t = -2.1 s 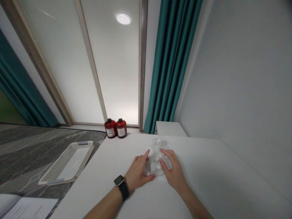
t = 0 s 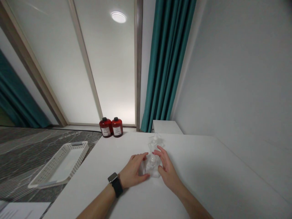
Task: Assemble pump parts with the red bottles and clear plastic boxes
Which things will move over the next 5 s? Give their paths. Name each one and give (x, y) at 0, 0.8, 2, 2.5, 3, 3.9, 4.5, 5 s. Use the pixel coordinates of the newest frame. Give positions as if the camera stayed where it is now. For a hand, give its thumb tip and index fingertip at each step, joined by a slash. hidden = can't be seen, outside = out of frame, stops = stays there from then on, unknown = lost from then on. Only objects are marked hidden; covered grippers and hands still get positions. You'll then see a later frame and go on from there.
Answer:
clear plastic dispenser box: (152, 167) (151, 167) (151, 171) (150, 170) (150, 172) (148, 173) (145, 171) (146, 169)
white pump head: (154, 158) (152, 159) (151, 161) (151, 162) (151, 162) (148, 164) (147, 164) (146, 161)
left hand: (147, 176)/(149, 155) (146, 175)/(148, 155) (146, 179)/(148, 157) (148, 178)/(148, 159) (146, 181)/(148, 159) (152, 168)/(148, 165) (147, 174)/(147, 159) (141, 179)/(144, 162)
right hand: (159, 170)/(157, 148) (154, 163)/(154, 149) (151, 165)/(152, 148) (151, 165)/(152, 148) (151, 168)/(152, 149) (149, 183)/(151, 150) (149, 184)/(151, 153) (160, 159)/(156, 156)

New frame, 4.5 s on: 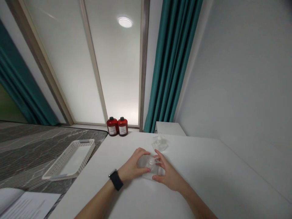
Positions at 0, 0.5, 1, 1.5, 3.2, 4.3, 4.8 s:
clear plastic dispenser box: (150, 168) (151, 166) (145, 157) (138, 156) (109, 140) stops
clear plastic dispenser box: (160, 144) (160, 144) (160, 144) (154, 147) (118, 138) (119, 139) (120, 140)
white pump head: (160, 139) (160, 139) (160, 139) (155, 140) (117, 132) stops
white pump head: (151, 161) (150, 158) (143, 151) (137, 150) (108, 134) stops
left hand: (152, 170)/(152, 156) (146, 175)/(148, 159) (136, 162)/(142, 150) (130, 160)/(137, 150) (104, 145)/(105, 142) (105, 145)/(105, 138) (103, 145)/(101, 135)
right hand: (153, 180)/(155, 151) (164, 157)/(160, 154) (170, 147)/(170, 138) (154, 150)/(155, 138) (117, 142)/(122, 129) (118, 143)/(122, 130) (123, 143)/(123, 132)

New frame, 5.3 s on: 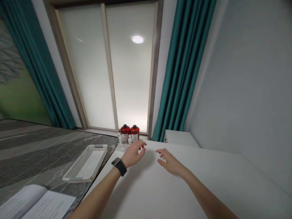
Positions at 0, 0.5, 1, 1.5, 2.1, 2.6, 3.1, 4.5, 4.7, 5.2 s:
left hand: (143, 149)/(146, 146) (154, 165)/(158, 163) (154, 169)/(158, 169) (154, 172)/(158, 171) (154, 172)/(159, 171) (153, 173)/(158, 171) (154, 173)/(159, 172) (149, 163)/(153, 164) (144, 159)/(147, 160) (126, 148)/(127, 147)
right hand: (160, 160)/(155, 152) (176, 172)/(171, 163) (173, 181)/(167, 170) (173, 182)/(167, 172) (173, 182)/(167, 172) (173, 182)/(167, 172) (173, 182)/(167, 172) (173, 181)/(167, 173) (169, 176)/(166, 172) (136, 150)/(137, 141)

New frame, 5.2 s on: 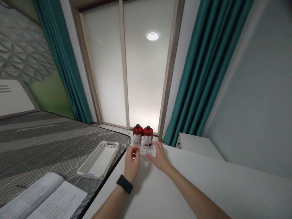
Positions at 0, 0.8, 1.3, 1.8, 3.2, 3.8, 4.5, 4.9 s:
clear plastic dispenser box: (147, 150) (158, 163) (182, 200) (189, 208) stops
red bottle with black cap: (148, 136) (148, 136) (148, 136) (148, 136) (148, 136) (148, 137) (158, 161) (165, 166)
white pump head: (144, 142) (157, 155) (184, 192) (191, 201) stops
left hand: (139, 151)/(141, 150) (146, 155)/(147, 152) (177, 198)/(179, 188) outside/(185, 199) (146, 159)/(149, 161) (146, 160)/(149, 162) (157, 173)/(155, 153) (161, 174)/(160, 157)
right hand: (149, 154)/(150, 143) (159, 169)/(161, 152) (187, 215)/(187, 177) outside/(193, 182) (160, 143)/(157, 134) (147, 137)/(145, 127) (159, 165)/(153, 148) (168, 170)/(162, 151)

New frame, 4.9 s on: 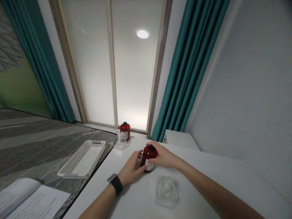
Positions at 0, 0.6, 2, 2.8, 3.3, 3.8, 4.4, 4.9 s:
clear plastic dispenser box: (167, 192) (167, 192) (162, 177) (163, 178) (165, 180) stops
red bottle with black cap: (149, 159) (183, 166) (171, 152) stops
white pump head: (167, 186) (167, 186) (163, 169) (166, 171) stops
left hand: (145, 166)/(145, 151) (158, 192)/(159, 172) (153, 181)/(157, 167) (158, 184)/(160, 166) (162, 187)/(162, 168) stops
right hand: (150, 162)/(146, 145) (182, 168)/(182, 147) (171, 154)/(175, 141) (165, 175)/(171, 158) (166, 175)/(169, 158) (166, 179)/(169, 158) (167, 177)/(172, 158) (166, 179)/(170, 159)

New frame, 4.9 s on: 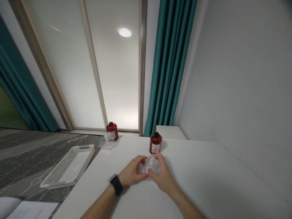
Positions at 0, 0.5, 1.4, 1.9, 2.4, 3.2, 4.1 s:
white pump head: (152, 161) (152, 162) (152, 161) (152, 161) (158, 157) (162, 153) (163, 153)
right hand: (151, 168)/(154, 150) (152, 168)/(154, 150) (153, 168)/(156, 148) (152, 167)/(156, 149) (156, 162)/(160, 146) (162, 154)/(164, 145) (163, 153)/(165, 143)

